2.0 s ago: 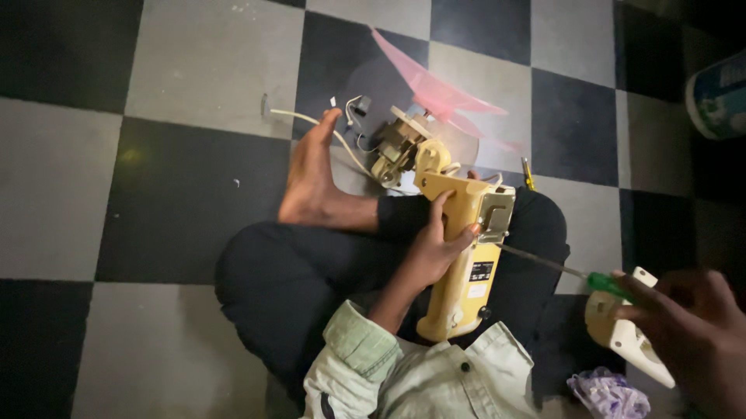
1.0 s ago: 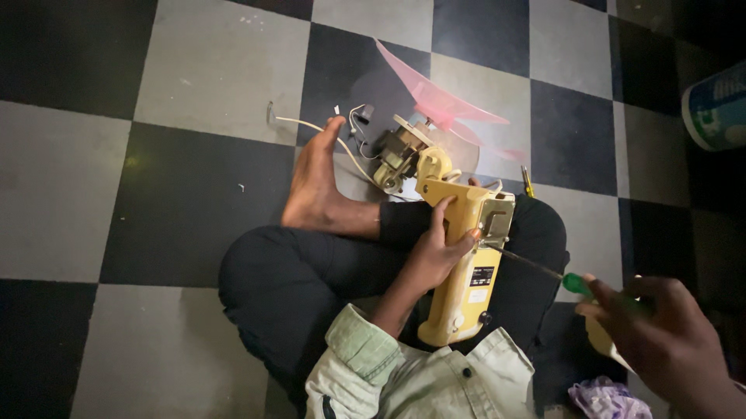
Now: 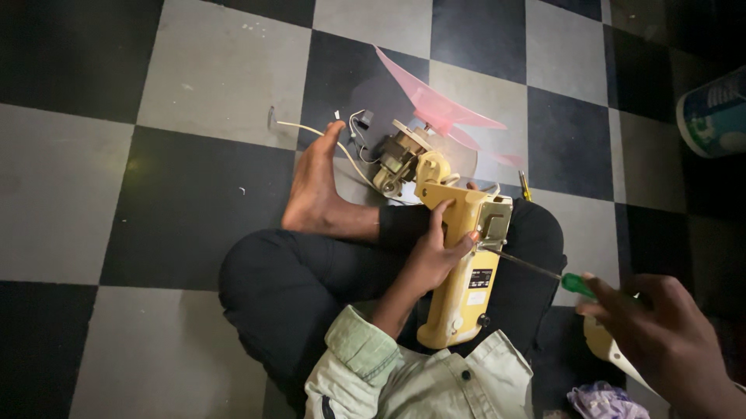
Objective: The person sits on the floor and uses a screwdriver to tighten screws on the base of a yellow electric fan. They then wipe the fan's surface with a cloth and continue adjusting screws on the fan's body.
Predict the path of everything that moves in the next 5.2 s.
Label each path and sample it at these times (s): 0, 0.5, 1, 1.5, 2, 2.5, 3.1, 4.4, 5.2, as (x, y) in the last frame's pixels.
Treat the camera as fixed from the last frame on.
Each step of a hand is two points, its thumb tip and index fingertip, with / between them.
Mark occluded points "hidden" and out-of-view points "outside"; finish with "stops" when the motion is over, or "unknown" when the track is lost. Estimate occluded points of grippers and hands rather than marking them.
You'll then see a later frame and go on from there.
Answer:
yellow electric fan with pink blades: (459, 207) (459, 208) (459, 206) (458, 196) (460, 194) (459, 193) (458, 193) (462, 189) (462, 188)
green-handled screwdriver: (564, 279) (562, 281) (558, 284) (555, 272) (560, 265) (556, 270) (559, 269) (565, 265) (559, 259)
left hand: (475, 237)/(447, 201) (476, 235)/(450, 201) (477, 233)/(450, 199) (478, 223)/(448, 188) (480, 222)/(448, 185) stops
right hand: (598, 322)/(592, 286) (596, 332)/(589, 290) (587, 318)/(604, 297) (579, 305)/(599, 293) (583, 290)/(597, 287) (580, 295)/(581, 262) (556, 290)/(572, 267) (568, 284)/(575, 261) (567, 290)/(562, 260)

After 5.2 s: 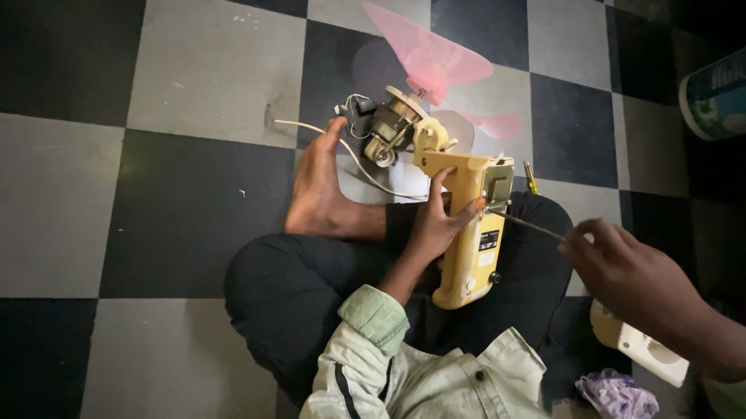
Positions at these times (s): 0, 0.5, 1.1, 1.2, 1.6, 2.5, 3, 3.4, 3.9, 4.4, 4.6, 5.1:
right hand: (573, 270)/(567, 241) (551, 268)/(554, 250) (591, 251)/(573, 229) (581, 255)/(570, 228) (585, 270)/(583, 237) (595, 264)/(574, 233) (572, 259)/(572, 261) (586, 277)/(576, 246) (604, 250)/(582, 235) (593, 276)/(575, 238) (598, 262)/(578, 233) (577, 289)/(570, 253)

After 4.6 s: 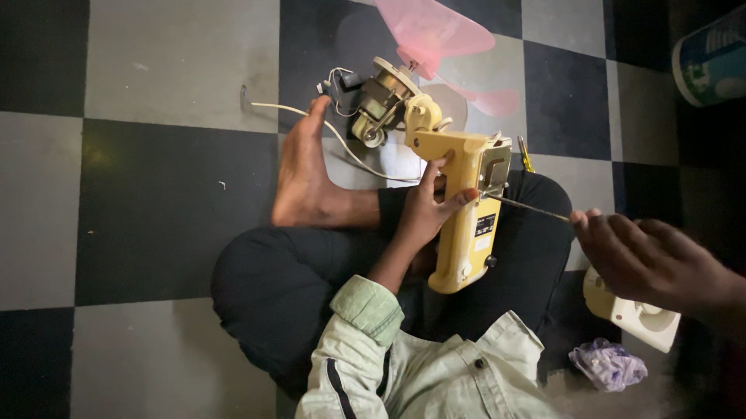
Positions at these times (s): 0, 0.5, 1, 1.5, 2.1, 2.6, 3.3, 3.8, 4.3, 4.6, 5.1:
green-handled screwdriver: (570, 220) (560, 236) (555, 238) (563, 233) (561, 228) (564, 225) (563, 215) (555, 246) (549, 254) (545, 253) (554, 248)
left hand: (475, 194)/(451, 153) (475, 195)/(451, 155) (473, 195)/(451, 155) (471, 193)/(448, 156) (473, 194)/(451, 155) (475, 195)/(452, 156) (478, 201)/(457, 182) (474, 204)/(455, 183) stops
right hand: (600, 245)/(580, 215) (578, 272)/(572, 236) (564, 268)/(561, 237) (565, 254)/(577, 236) (564, 242)/(568, 242) (609, 262)/(576, 237) (577, 210)/(589, 214) (582, 282)/(578, 255) (579, 285)/(570, 266) (562, 277)/(569, 279) (583, 284)/(571, 249)

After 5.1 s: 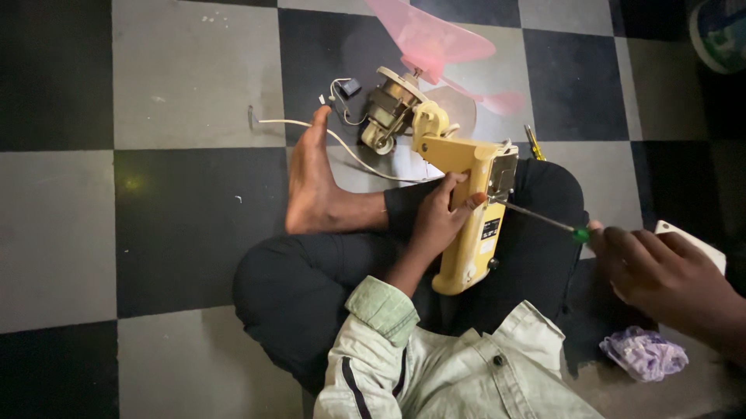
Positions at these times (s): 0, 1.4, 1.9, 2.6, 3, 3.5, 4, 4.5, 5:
green-handled screwdriver: (575, 232) (569, 236) (557, 253) (564, 238) (551, 253) (566, 232) (568, 232) (571, 228) (576, 231)
left hand: (484, 195)/(466, 178) (479, 196)/(461, 181) (477, 198)/(459, 184) (474, 199)/(459, 187) (472, 198)/(461, 184) (472, 213)/(458, 184) (469, 225)/(455, 189) (474, 223)/(459, 184) (472, 223)/(457, 191)
right hand: (609, 266)/(592, 232) (615, 263)/(595, 244) (572, 259)/(576, 262) (607, 262)/(579, 245) (568, 266)/(559, 269) (603, 258)/(578, 229) (576, 234)/(583, 240) (602, 258)/(582, 230) (582, 252)/(590, 223)

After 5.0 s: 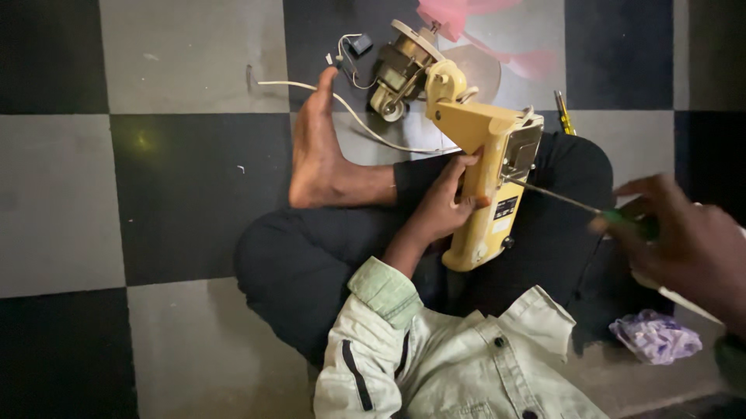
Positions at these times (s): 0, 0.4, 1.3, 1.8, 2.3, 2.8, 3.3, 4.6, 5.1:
green-handled screwdriver: (604, 214) (595, 214) (594, 220) (594, 221) (600, 219) (598, 230) (594, 232) (601, 224) (624, 209)
left hand: (488, 198)/(475, 161) (488, 200)/(474, 161) (487, 200)/(475, 163) (487, 202)/(475, 167) (490, 202)/(477, 166) (495, 204)/(483, 165) (492, 198)/(478, 160) (493, 199)/(475, 137) (500, 197)/(483, 141)
right hand: (608, 238)/(622, 206) (624, 242)/(600, 222) (620, 257)/(601, 230) (606, 242)/(622, 221) (620, 246)/(608, 225) (608, 251)/(611, 223) (613, 243)/(608, 240) (621, 250)/(614, 234) (651, 208)/(659, 192)

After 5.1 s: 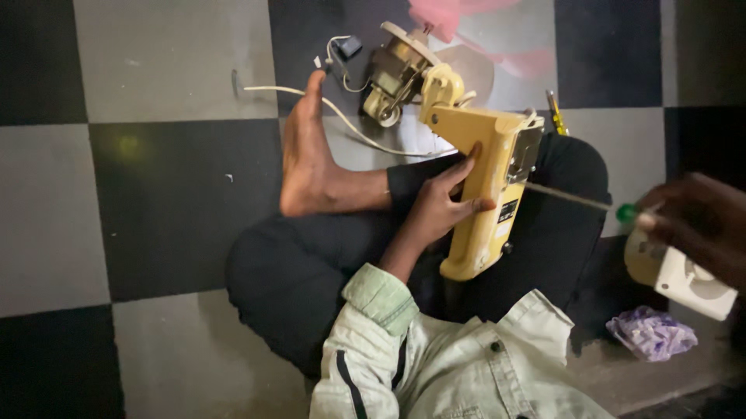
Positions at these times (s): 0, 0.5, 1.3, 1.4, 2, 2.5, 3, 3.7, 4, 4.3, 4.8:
yellow electric fan with pink blades: (490, 132) (472, 134) (496, 129) (493, 129) (484, 125) (466, 125) (461, 116) (453, 125) (464, 106) (466, 112) (457, 131)
green-handled screwdriver: (615, 209) (566, 282) (566, 266) (564, 265) (566, 259) (565, 260) (573, 265) (573, 275) (573, 275) (573, 275) hidden
purple and white cloth: (652, 333) (652, 333) (652, 333) (652, 333) (652, 333) (652, 333) (652, 333) (673, 333) (542, 225) (448, 244) (516, 140)
left hand: (494, 202)/(475, 146) (494, 183)/(452, 138) (485, 178)/(472, 164) (482, 179)/(478, 168) (471, 177)/(476, 164) (491, 226)/(444, 179) (473, 215)/(453, 187) (432, 208)/(445, 188) (431, 191)/(462, 184) (437, 199)/(458, 182) (452, 210)/(456, 184)
right hand: (642, 209)/(649, 193) (567, 284)/(578, 271) (559, 268)/(574, 262) (559, 267)/(573, 262) (558, 266)/(572, 261) (561, 264)/(575, 256) (571, 261)/(586, 251) (667, 310)/(682, 315) (585, 239)/(606, 220) (489, 243)/(479, 228) (536, 151)/(536, 128)

